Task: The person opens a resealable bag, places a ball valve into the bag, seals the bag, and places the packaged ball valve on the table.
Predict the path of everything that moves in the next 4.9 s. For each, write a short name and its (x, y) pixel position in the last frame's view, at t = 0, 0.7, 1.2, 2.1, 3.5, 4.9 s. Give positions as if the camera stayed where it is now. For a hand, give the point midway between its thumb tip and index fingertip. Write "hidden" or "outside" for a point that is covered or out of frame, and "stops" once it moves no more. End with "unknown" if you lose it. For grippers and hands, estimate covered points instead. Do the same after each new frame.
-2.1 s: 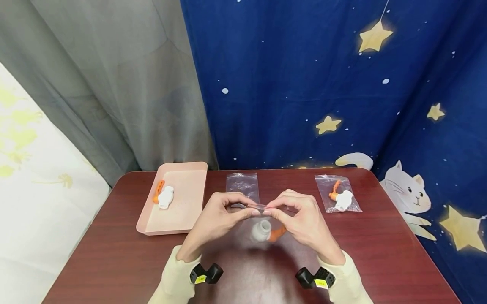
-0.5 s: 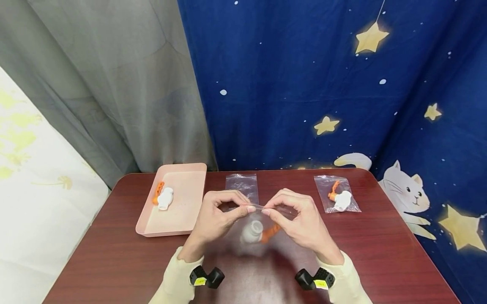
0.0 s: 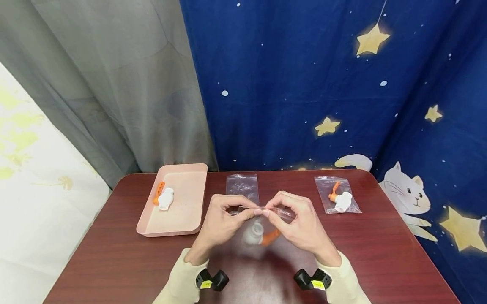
clear resealable bag containing a ball valve: (260, 231) (255, 225) (252, 221) (251, 225) (254, 232) (250, 222)
left hand: (256, 213) (249, 205) (243, 201) (250, 206) (248, 211) (238, 202)
right hand: (259, 215) (266, 210) (270, 209) (267, 212) (258, 224) (274, 217)

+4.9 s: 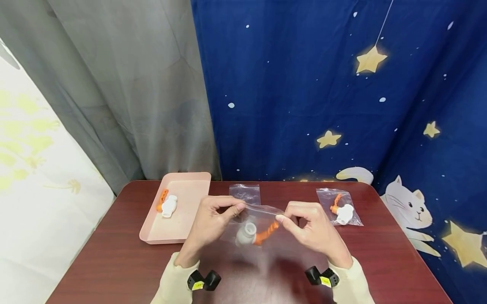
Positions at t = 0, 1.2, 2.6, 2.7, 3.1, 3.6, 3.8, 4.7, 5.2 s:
clear resealable bag containing a ball valve: (253, 228) (261, 222) (299, 200) (300, 201) (299, 205) stops
left hand: (241, 208) (244, 202) (195, 224) (196, 226) stops
right hand: (276, 224) (269, 214) (303, 191) (304, 193) (302, 198) (304, 200) (304, 198) (263, 203) (239, 213)

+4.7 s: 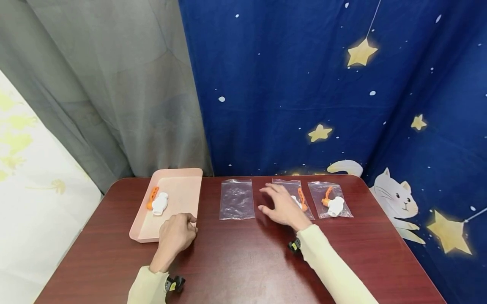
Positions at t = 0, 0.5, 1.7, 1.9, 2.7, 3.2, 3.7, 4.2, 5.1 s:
clear resealable bag: (237, 199) (235, 199) (241, 218) (240, 219) (241, 217) (241, 218) (240, 220) (242, 217) (246, 221)
left hand: (190, 227) (190, 227) (190, 227) (190, 227) (189, 226) (189, 226) (190, 227) (189, 227) (213, 211)
right hand: (256, 199) (231, 209) (240, 231) (241, 220) (248, 201) (245, 202) (246, 200) (249, 194) (254, 202)

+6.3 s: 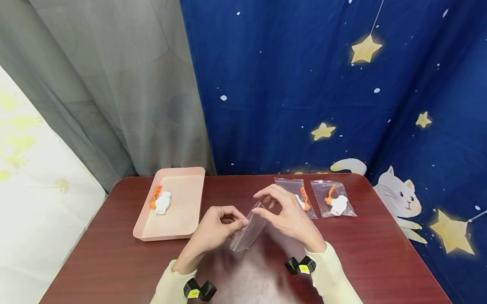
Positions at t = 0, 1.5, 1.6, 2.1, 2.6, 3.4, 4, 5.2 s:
clear resealable bag: (248, 231) (248, 222) (248, 223) (247, 225) (247, 218) (250, 220) (255, 217) (257, 217)
left hand: (243, 225) (242, 221) (242, 222) (237, 226) (221, 223) (225, 220) (204, 202) (162, 197)
right hand: (250, 207) (244, 224) (245, 225) (250, 227) (257, 218) (255, 207) (258, 200) (258, 201)

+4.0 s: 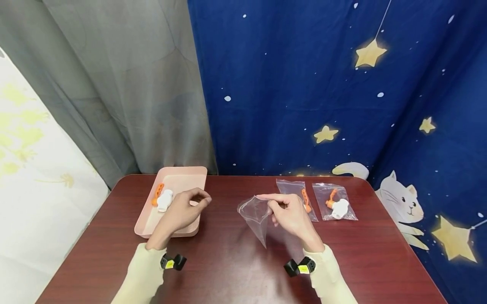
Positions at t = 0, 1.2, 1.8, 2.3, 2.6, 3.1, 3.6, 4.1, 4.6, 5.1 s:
white ball valve with orange handle: (163, 199) (163, 199) (165, 201) (164, 204) (165, 204) (173, 198) (189, 186) (201, 190) (214, 193) (226, 191)
left hand: (205, 201) (163, 195) (165, 195) (162, 196) (160, 196) (169, 193) (184, 184) (194, 188) (208, 191) (219, 191)

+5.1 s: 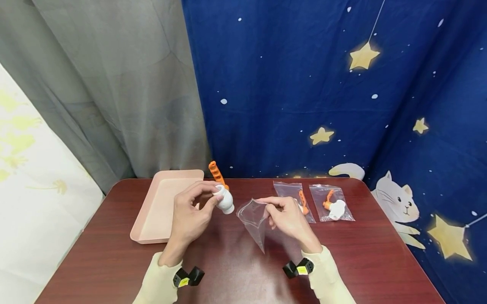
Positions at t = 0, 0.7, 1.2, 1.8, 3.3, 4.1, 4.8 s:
clear resealable bag: (254, 221) (253, 224) (253, 229) (257, 225) (255, 224) (246, 227) (239, 226)
white ball valve with orange handle: (223, 194) (240, 202) (248, 207) (248, 210) (255, 225) (243, 233) (237, 232)
left hand: (217, 195) (233, 205) (242, 210) (245, 214) (240, 217) (235, 208) (226, 209)
right hand: (256, 204) (254, 206) (253, 208) (254, 205) (253, 204) (248, 217) (247, 237)

